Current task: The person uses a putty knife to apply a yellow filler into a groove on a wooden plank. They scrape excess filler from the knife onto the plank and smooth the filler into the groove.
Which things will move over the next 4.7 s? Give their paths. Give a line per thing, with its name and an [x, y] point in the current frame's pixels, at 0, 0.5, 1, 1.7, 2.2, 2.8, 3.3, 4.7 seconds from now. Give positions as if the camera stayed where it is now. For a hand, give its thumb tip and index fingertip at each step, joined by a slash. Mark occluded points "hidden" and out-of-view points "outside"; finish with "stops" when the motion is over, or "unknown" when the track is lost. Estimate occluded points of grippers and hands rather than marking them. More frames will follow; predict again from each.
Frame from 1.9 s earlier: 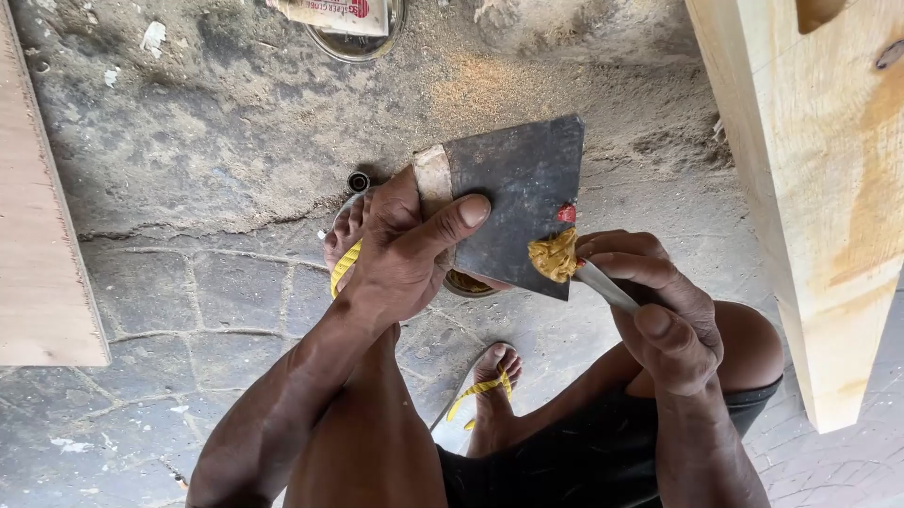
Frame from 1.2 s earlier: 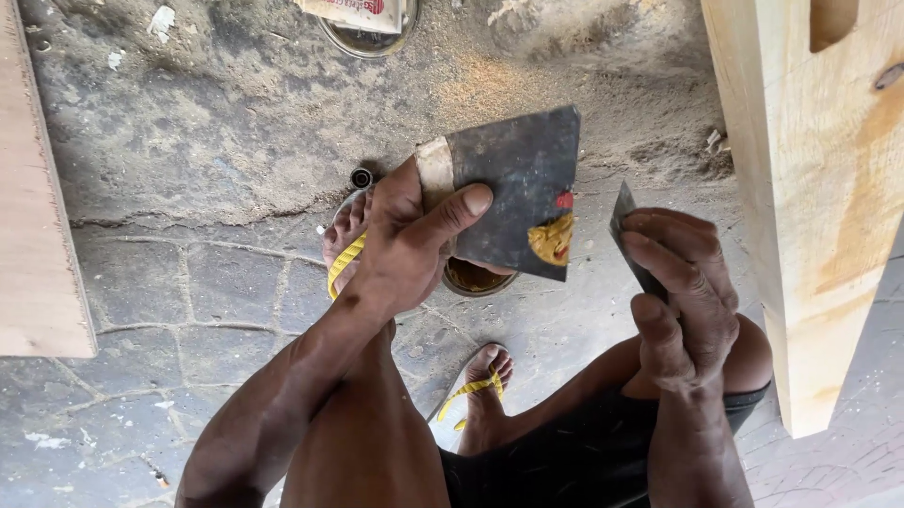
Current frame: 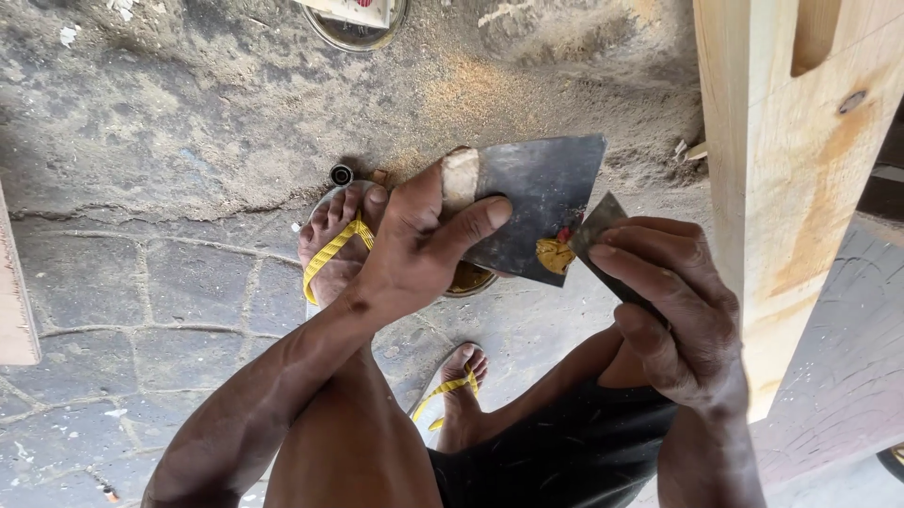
dark putty knife with taped grip: [528, 202] [490, 149] [509, 182] [519, 191] [491, 176] [473, 114] [437, 183] [454, 208]
plain metal scraper blade: [607, 243] [626, 253] [613, 252] [587, 256] [608, 252] [635, 265] [512, 268] [529, 216]
left hand: [506, 208]/[474, 227] [476, 180]/[479, 152] [497, 201]/[466, 224] [509, 204]/[473, 225] [484, 192]/[430, 226] [451, 166]/[454, 155] [424, 231]/[387, 180] [466, 236]/[471, 243]
right hand: [629, 312]/[601, 252] [659, 295]/[628, 245] [583, 310]/[573, 279] [570, 309]/[554, 273] [633, 318]/[609, 269] [719, 274]/[645, 226] [548, 248]/[538, 247] [503, 232]/[495, 205]

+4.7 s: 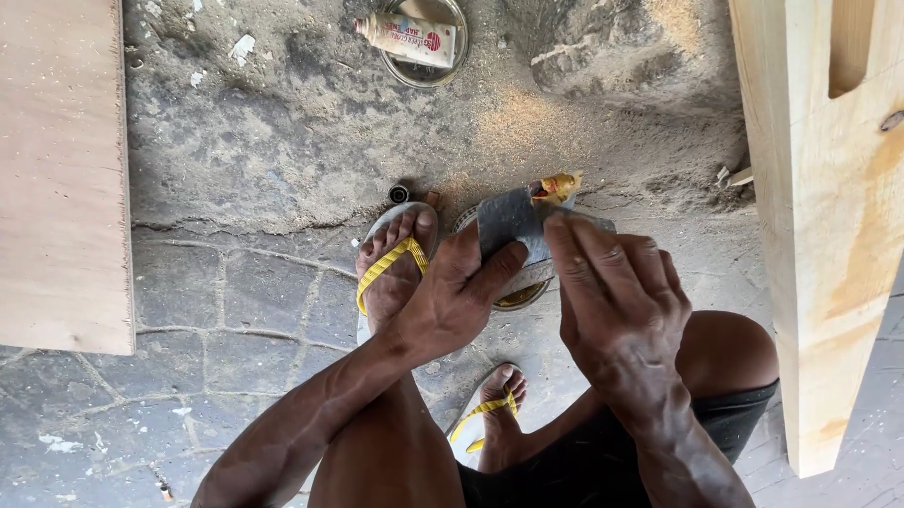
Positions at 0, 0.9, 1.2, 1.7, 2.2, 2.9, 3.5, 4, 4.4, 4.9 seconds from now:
dark putty knife with taped grip: [511, 223] [525, 223] [521, 223] [526, 254] [506, 221] [505, 177] [546, 171] [567, 176] [574, 174] [574, 180]
plain metal scraper blade: [582, 229] [612, 273] [596, 258] [583, 262] [691, 268] [616, 258] [611, 268] [662, 235] [673, 221] [662, 221]
left hand: [522, 248]/[526, 255] [535, 245]/[546, 239] [517, 242]/[516, 208] [541, 268]/[563, 223] [488, 225]/[475, 197] [466, 185]/[468, 170] [531, 196]/[497, 135] [554, 197]/[533, 156] stops
right hand: [557, 243]/[551, 218] [637, 264]/[637, 228] [631, 239]/[617, 225] [612, 243]/[605, 230] [798, 275]/[713, 232] [666, 294]/[657, 244] [582, 264]/[577, 238] [637, 287]/[622, 257] [644, 266]/[632, 237] [647, 268]/[635, 233]

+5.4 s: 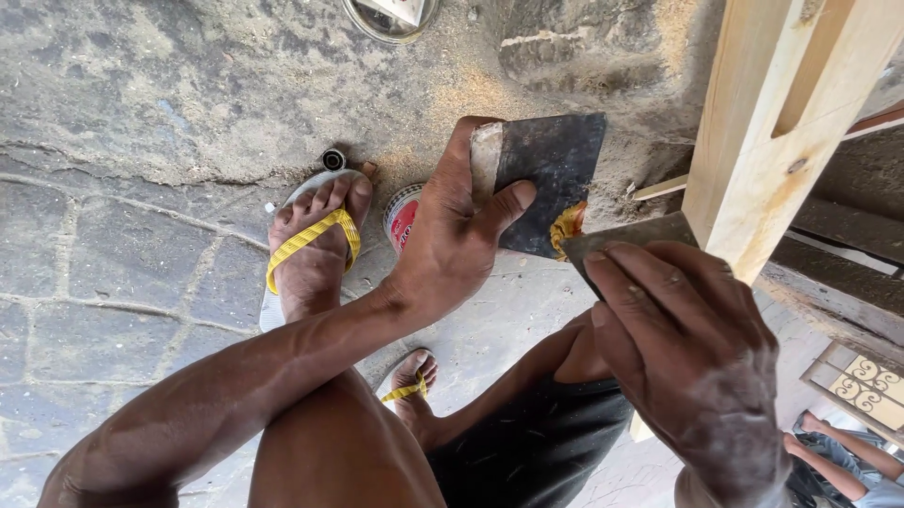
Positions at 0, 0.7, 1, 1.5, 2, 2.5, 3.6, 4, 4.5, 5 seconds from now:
dark putty knife with taped grip: [544, 175] [555, 183] [541, 173] [489, 147] [474, 108] [500, 126] [456, 109] [473, 228] [453, 243] [453, 234]
plain metal scraper blade: [629, 240] [624, 223] [611, 233] [582, 222] [585, 252] [601, 171] [617, 264] [502, 258] [499, 281] [495, 254]
left hand: [527, 187]/[510, 146] [538, 194]/[526, 160] [522, 188]/[510, 164] [469, 160]/[453, 124] [466, 163]/[424, 100] [491, 165]/[480, 120] [480, 197]/[427, 113] [472, 252]/[501, 190] [444, 313]/[464, 209] [461, 213]/[482, 182]
right hand: [596, 293]/[589, 253] [610, 257]/[599, 222] [610, 286]/[588, 238] [598, 271]/[567, 226] [631, 294]/[617, 242] [559, 248]/[545, 203] [661, 293]/[603, 221] [553, 229]/[512, 191] [525, 202]/[514, 186] [547, 220]/[539, 197]

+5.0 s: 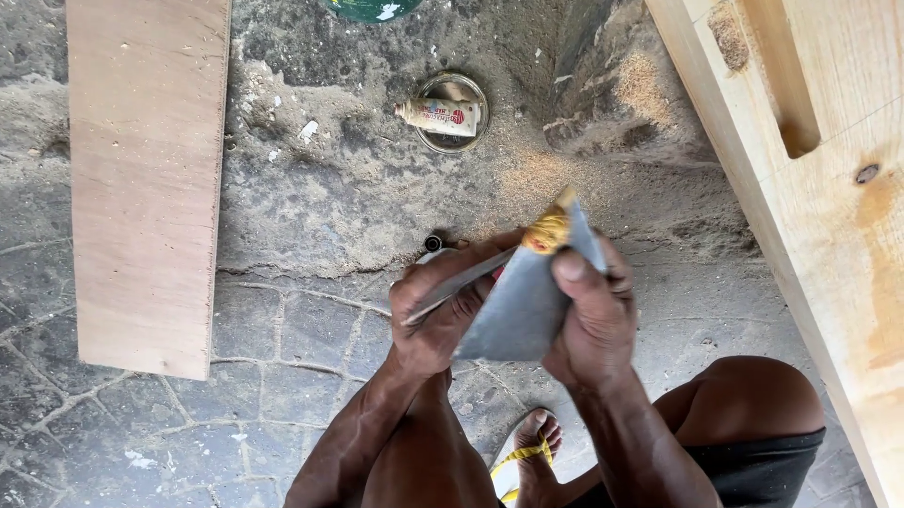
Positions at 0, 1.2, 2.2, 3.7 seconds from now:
dark putty knife with taped grip: [463, 282] [514, 219] [523, 225] [540, 234]
plain metal scraper blade: [525, 296] [649, 264] [642, 250] [643, 247]
left hand: [467, 266]/[481, 241] [512, 244]/[479, 278] [528, 232]/[475, 271] [548, 247]/[492, 280]
right hand: [566, 261]/[560, 243] [708, 331]/[672, 323] [621, 314]/[611, 273] [624, 328]/[608, 283]

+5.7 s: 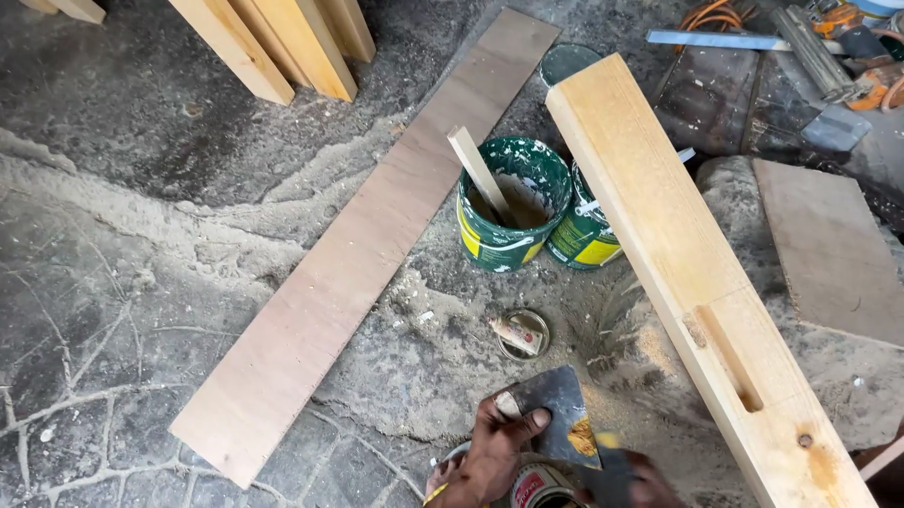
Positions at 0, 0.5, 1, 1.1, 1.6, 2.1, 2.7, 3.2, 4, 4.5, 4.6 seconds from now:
dark putty knife with taped grip: [551, 413] [523, 362] [580, 375] [706, 452] hidden outside outside outside outside outside outside
plain metal scraper blade: [610, 474] outside outside outside outside outside outside outside outside outside outside
left hand: [551, 410]/[539, 425] [509, 380]/[520, 354] [576, 429]/[552, 372] outside/[674, 415] unknown

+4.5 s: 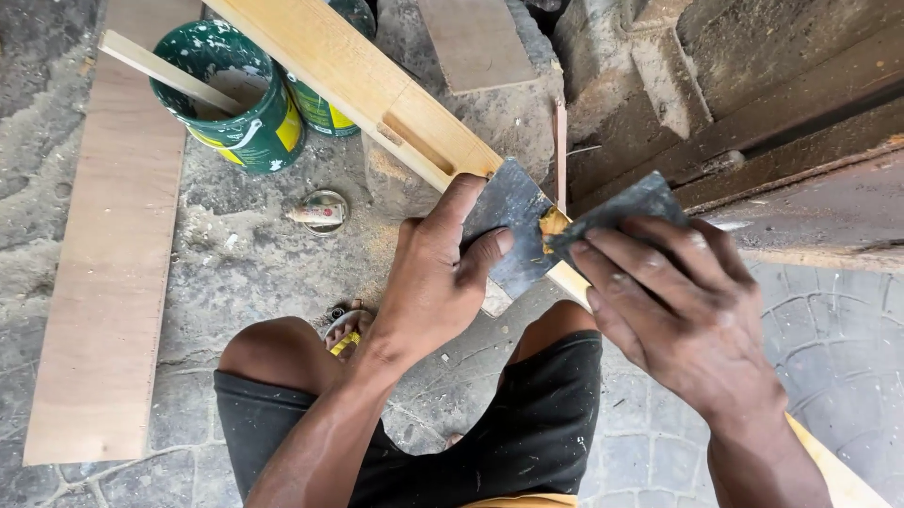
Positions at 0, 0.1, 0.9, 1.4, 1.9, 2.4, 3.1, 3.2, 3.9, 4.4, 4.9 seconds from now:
dark putty knife with taped grip: [511, 230] [510, 231] [519, 233] [522, 233] [523, 222] [524, 218] [495, 202] [494, 199] [521, 239] [500, 193] [498, 199]
plain metal scraper blade: [621, 219] [604, 230] [614, 203] [603, 194] [624, 243] [612, 259] [562, 251] [602, 243] [613, 257] [586, 262] [547, 247]
left hand: [508, 232]/[498, 185] [510, 233]/[498, 185] [510, 235]/[502, 192] [512, 236]/[506, 192] [508, 223]/[496, 174] [507, 212]/[500, 168] [488, 213]/[489, 183] [476, 210]/[489, 198] [509, 229]/[508, 197] [481, 196]/[487, 202] [494, 205]/[502, 198]
right hand: [579, 290]/[568, 255] [578, 293]/[568, 262] [575, 266]/[565, 255] [572, 258]/[564, 241] [657, 263]/[611, 221] [615, 272]/[590, 252] [602, 251]/[596, 242] [654, 256]/[635, 245] [666, 283]/[603, 261] [617, 267]/[610, 282] [575, 237]/[566, 256]

